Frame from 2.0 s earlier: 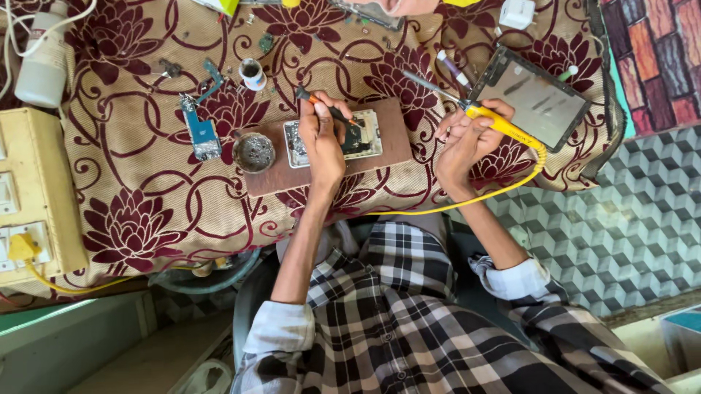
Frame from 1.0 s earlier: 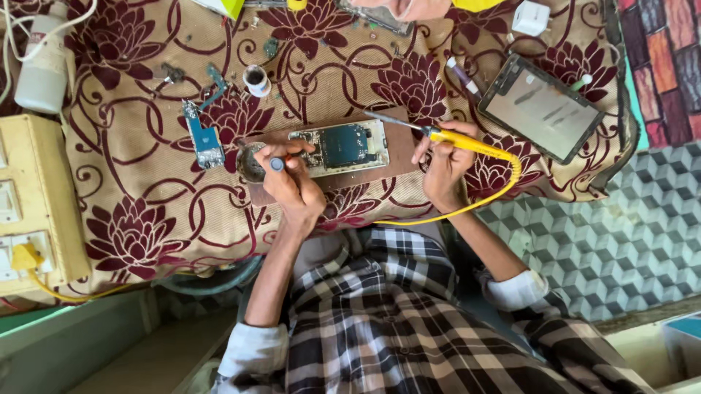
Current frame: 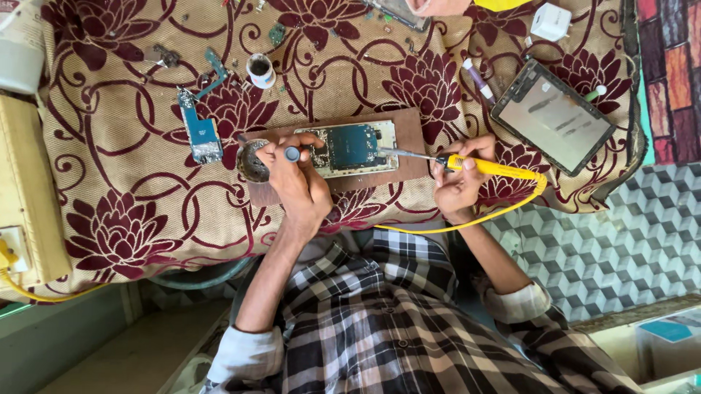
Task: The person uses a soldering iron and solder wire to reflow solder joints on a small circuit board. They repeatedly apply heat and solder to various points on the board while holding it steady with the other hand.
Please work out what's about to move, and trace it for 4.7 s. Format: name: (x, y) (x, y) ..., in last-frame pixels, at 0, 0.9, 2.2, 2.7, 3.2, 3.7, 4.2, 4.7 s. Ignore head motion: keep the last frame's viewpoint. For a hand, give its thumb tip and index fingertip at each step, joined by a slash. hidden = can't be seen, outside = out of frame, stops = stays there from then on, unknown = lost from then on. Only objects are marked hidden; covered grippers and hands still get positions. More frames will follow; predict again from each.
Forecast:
yellow soldering iron: (462, 163) (460, 143) (450, 157) stops
small orange screwdriver with grey cap: (296, 153) (308, 154) (316, 157) (331, 157) stops
left hand: (301, 161)/(307, 147) (307, 164)/(310, 151) (309, 167)/(317, 150) (318, 164)/(328, 152) (315, 163)/(326, 153) stops
right hand: (471, 156)/(465, 151) (476, 131)/(457, 136) (455, 146)/(445, 149) (455, 154)/(445, 149) (457, 158)/(446, 151) (460, 156)/(449, 151) (460, 159)/(447, 155) (462, 153)/(450, 152)

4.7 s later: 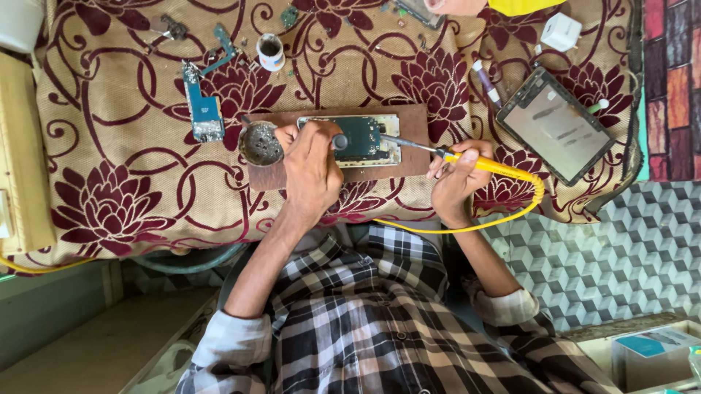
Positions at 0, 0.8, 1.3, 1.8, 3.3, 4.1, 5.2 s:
yellow soldering iron: (461, 159) (462, 154) (471, 155) (446, 167) (417, 98) (403, 98) (419, 133)
small orange screwdriver with grey cap: (338, 142) (335, 141) (317, 140) (301, 151) (315, 144) stops
opened white phone with blue circuit board: (350, 141) (349, 140) (356, 144) (369, 146) (367, 145) (367, 145) (371, 151)
left hand: (324, 145)/(333, 140) (321, 145)/(329, 142) (314, 150)/(323, 135) (310, 146)/(319, 138) (319, 161)/(329, 147) stops
right hand: (472, 151)/(459, 150) (473, 151)/(459, 144) (473, 155)/(471, 143) (449, 166)/(448, 154) (414, 81)/(421, 102) (392, 79)/(410, 105) (417, 117)/(415, 140)

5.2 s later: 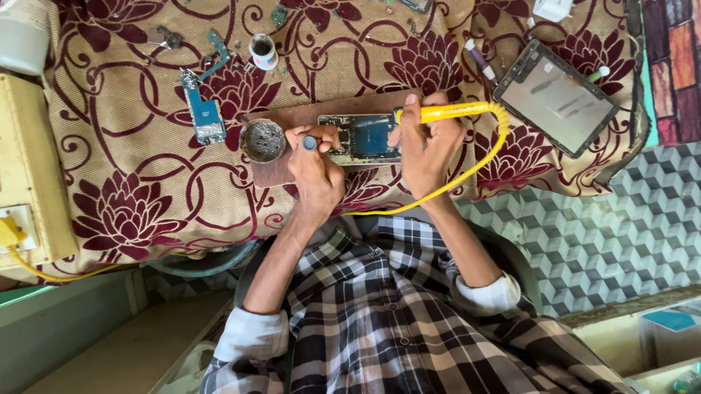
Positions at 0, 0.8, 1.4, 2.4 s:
yellow soldering iron: (411, 116) (412, 86) (414, 110) (407, 108)
right hand: (407, 100)/(408, 123) (406, 71)/(407, 100) (412, 91)/(408, 118) (408, 91)/(402, 118)

